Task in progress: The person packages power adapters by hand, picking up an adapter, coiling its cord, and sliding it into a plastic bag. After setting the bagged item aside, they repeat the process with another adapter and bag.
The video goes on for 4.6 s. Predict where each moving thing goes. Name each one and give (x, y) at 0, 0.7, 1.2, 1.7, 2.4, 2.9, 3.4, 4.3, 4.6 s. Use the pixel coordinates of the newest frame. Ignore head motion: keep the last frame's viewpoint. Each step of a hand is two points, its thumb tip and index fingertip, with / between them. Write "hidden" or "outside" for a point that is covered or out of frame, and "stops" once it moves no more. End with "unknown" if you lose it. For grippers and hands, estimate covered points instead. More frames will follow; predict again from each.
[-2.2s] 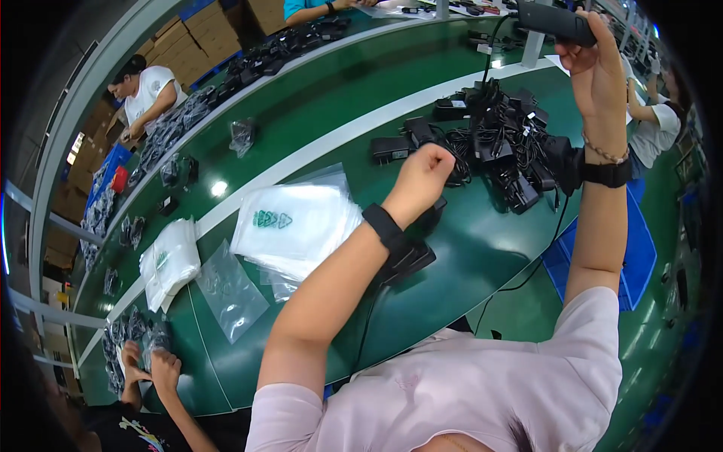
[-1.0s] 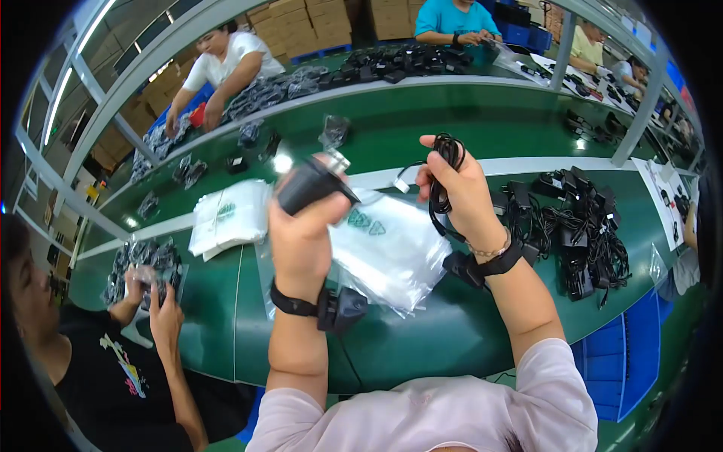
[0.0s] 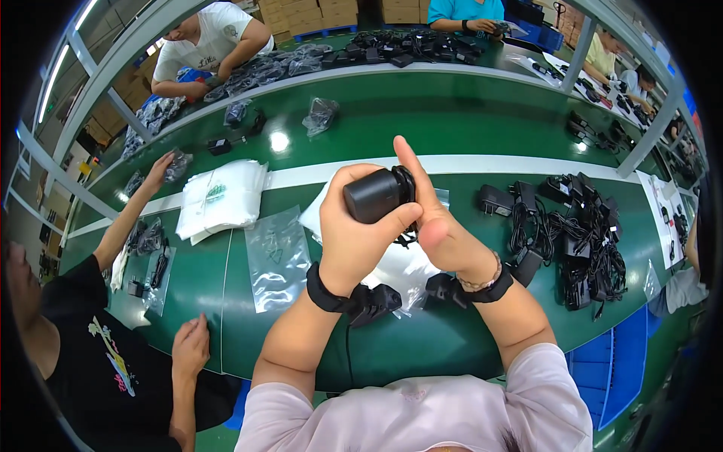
black power adapter with cord: (378, 195) (357, 190) (373, 184) (575, 124) (541, 128) (415, 188) (410, 192) (391, 239) (403, 192)
clear plastic bag: (398, 258) (398, 258) (398, 258) (398, 258) (381, 234) (372, 241) (375, 246) (335, 243) (371, 201)
left hand: (410, 205)/(379, 170) (394, 193)/(354, 161) (394, 188)/(382, 159) (403, 238)/(384, 226) (394, 236)/(375, 236) (408, 237)/(389, 237) (404, 233)/(395, 222) (381, 211)/(380, 211) (397, 224)/(395, 219)
right hand: (420, 226)/(400, 150) (409, 173)/(383, 173) (382, 217)/(398, 152) (597, 156)/(588, 127) (555, 147)/(551, 114) (431, 181)/(416, 186) (425, 190)/(408, 196) (395, 250)/(391, 217) (406, 205)/(402, 185)

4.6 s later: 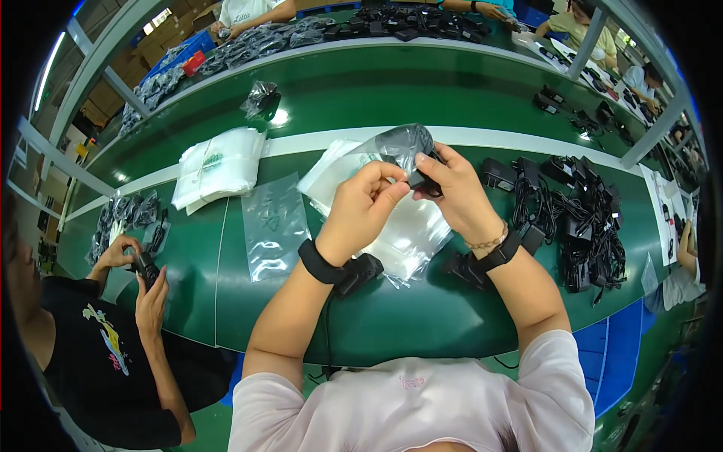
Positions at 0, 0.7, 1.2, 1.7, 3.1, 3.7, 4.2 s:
black power adapter with cord: (411, 155) (390, 146) (403, 157) (390, 136) (326, 155) (355, 157) (377, 187)
clear plastic bag: (378, 160) (379, 126) (381, 133) (356, 119) (321, 154) (357, 135) (375, 165)
left hand: (405, 187)/(402, 182) (408, 195)/(399, 175) (405, 197)/(399, 182) (400, 185)/(398, 177) (340, 163)/(338, 149) (338, 167)/(337, 142) (368, 145)/(352, 141)
right hand: (414, 167)/(409, 149) (401, 165)/(393, 147) (414, 162)/(406, 149) (405, 139)/(393, 126) (354, 181)/(355, 124) (395, 122)/(392, 97) (392, 137)/(383, 130)

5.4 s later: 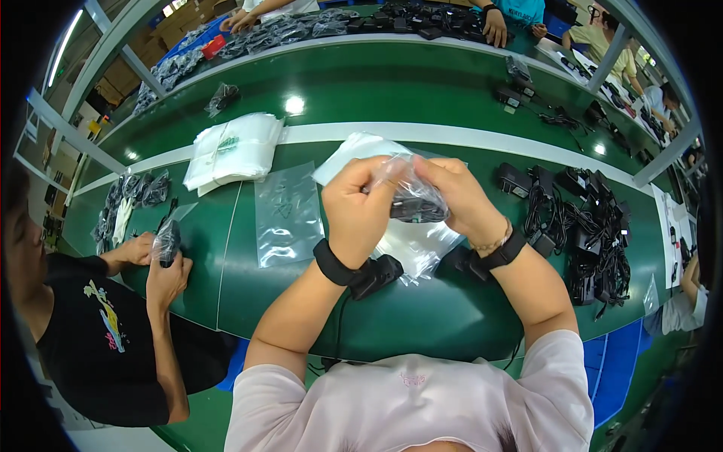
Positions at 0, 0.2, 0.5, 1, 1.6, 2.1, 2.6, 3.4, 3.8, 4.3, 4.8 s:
black power adapter with cord: (415, 202) (410, 195) (409, 189) (400, 113) (411, 60) stops
clear plastic bag: (409, 192) (410, 180) (410, 185) (398, 111) (411, 59) stops
black power adapter with cord: (509, 98) (509, 98) (509, 98) (509, 98) (490, 92) (448, 105) (304, 100) (382, 138) (414, 136) (392, 136) (337, 126)
left hand: (395, 162)/(394, 166) (389, 164)/(385, 156) (371, 150)/(359, 134) (317, 132)/(318, 124) (244, 145)/(258, 139) (406, 142)/(397, 101) (251, 96)/(313, 50) (394, 141)/(396, 118) (432, 145)/(424, 127) (427, 152)/(408, 113) (370, 140)/(341, 95)
right hand: (420, 155)/(395, 159) (430, 152)/(400, 153) (420, 171)/(407, 160) (392, 114)/(379, 102) (472, 102)/(483, 77) (466, 92)/(460, 97) (452, 167)/(421, 160) (460, 114)/(453, 88) (438, 139)/(441, 91) (420, 159)/(412, 98) (408, 145)/(385, 151)

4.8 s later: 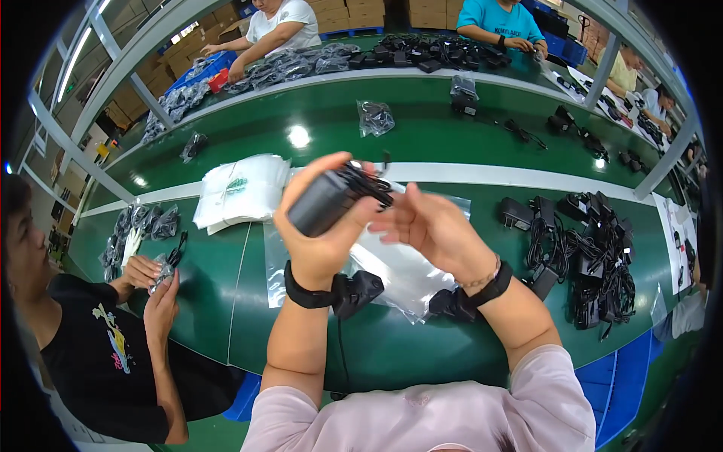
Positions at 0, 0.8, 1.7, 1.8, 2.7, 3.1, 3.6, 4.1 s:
black power adapter with cord: (331, 200) (372, 197) (416, 176) (432, 156) (470, 134) (418, 179) (459, 206) (457, 218)
clear plastic bag: (398, 258) (398, 258) (398, 258) (398, 258) (402, 237) (408, 251) (417, 269) (405, 275)
left hand: (365, 198)/(337, 156) (395, 205)/(382, 178) (416, 195)/(399, 156) (426, 209)/(410, 172) (399, 217)/(399, 221) (398, 217)/(405, 217) (416, 247)/(408, 232) (435, 263)/(420, 248)
right hand: (402, 196)/(381, 202) (420, 191)/(388, 200) (427, 197)/(430, 155) (448, 181)/(447, 147) (490, 148)/(479, 136) (425, 176)/(411, 186) (474, 207)/(449, 213) (473, 217)/(456, 227)

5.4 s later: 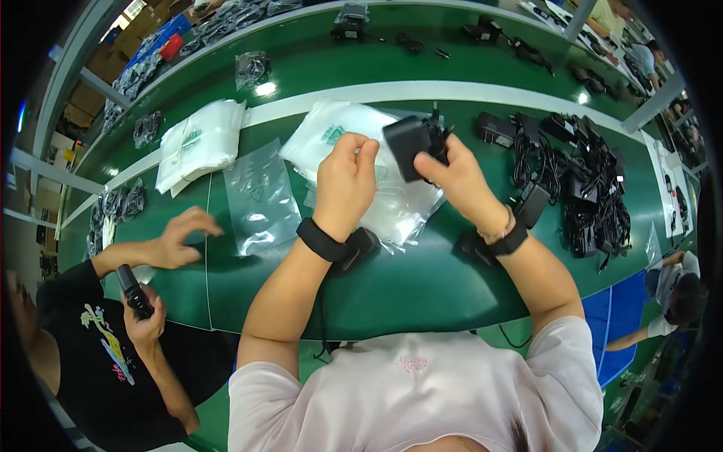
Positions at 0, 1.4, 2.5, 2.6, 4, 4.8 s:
black power adapter with cord: (413, 146) (416, 135) (360, 98) (353, 92) (328, 100) (294, 132)
clear plastic bag: (373, 181) (377, 117) (342, 81) (341, 78) (356, 109) (309, 113)
left hand: (375, 142)/(371, 146) (407, 156)/(399, 156) (370, 144)/(352, 140) (364, 143)/(346, 139) (358, 121)/(356, 106) (317, 130)/(319, 116)
right hand: (422, 143)/(418, 131) (403, 145)/(410, 152) (379, 110)/(376, 108) (376, 112)/(374, 108) (364, 137)/(357, 110) (386, 137)/(371, 95)

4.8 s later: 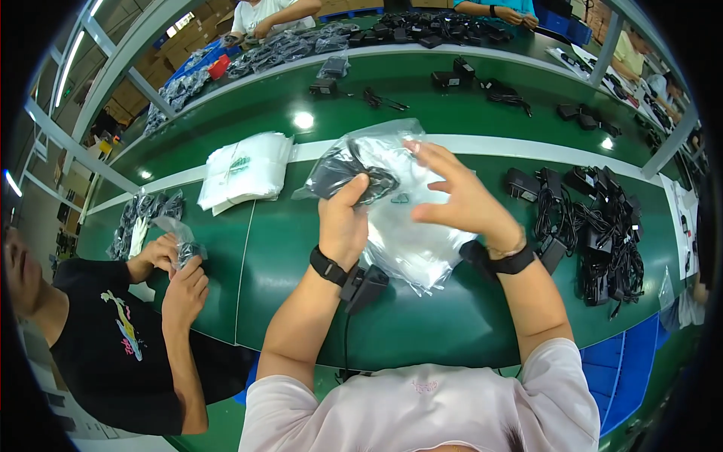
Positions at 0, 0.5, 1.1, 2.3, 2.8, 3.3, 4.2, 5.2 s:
black power adapter with cord: (348, 179) (365, 179) (416, 197) (477, 58) (493, 80) stops
clear plastic bag: (361, 164) (387, 162) (415, 184) (477, 58) (493, 80) stops
black power adapter with cord: (499, 92) (499, 92) (499, 92) (499, 92) (452, 73) (407, 41) (399, 167) (387, 172)
left hand: (363, 177)/(364, 164) (375, 183)/(372, 160) (397, 190)/(395, 180) (333, 162)/(335, 158) (243, 189)/(257, 179) (391, 176)/(431, 190) (412, 158)/(391, 135) (418, 175)/(378, 146)
right hand: (422, 189)/(412, 151) (422, 167)/(403, 160) (426, 168)/(416, 167) (498, 71)/(486, 58) (475, 94)/(462, 74) (427, 35)/(425, 40) (440, 161)/(439, 127) (423, 196)/(414, 146)

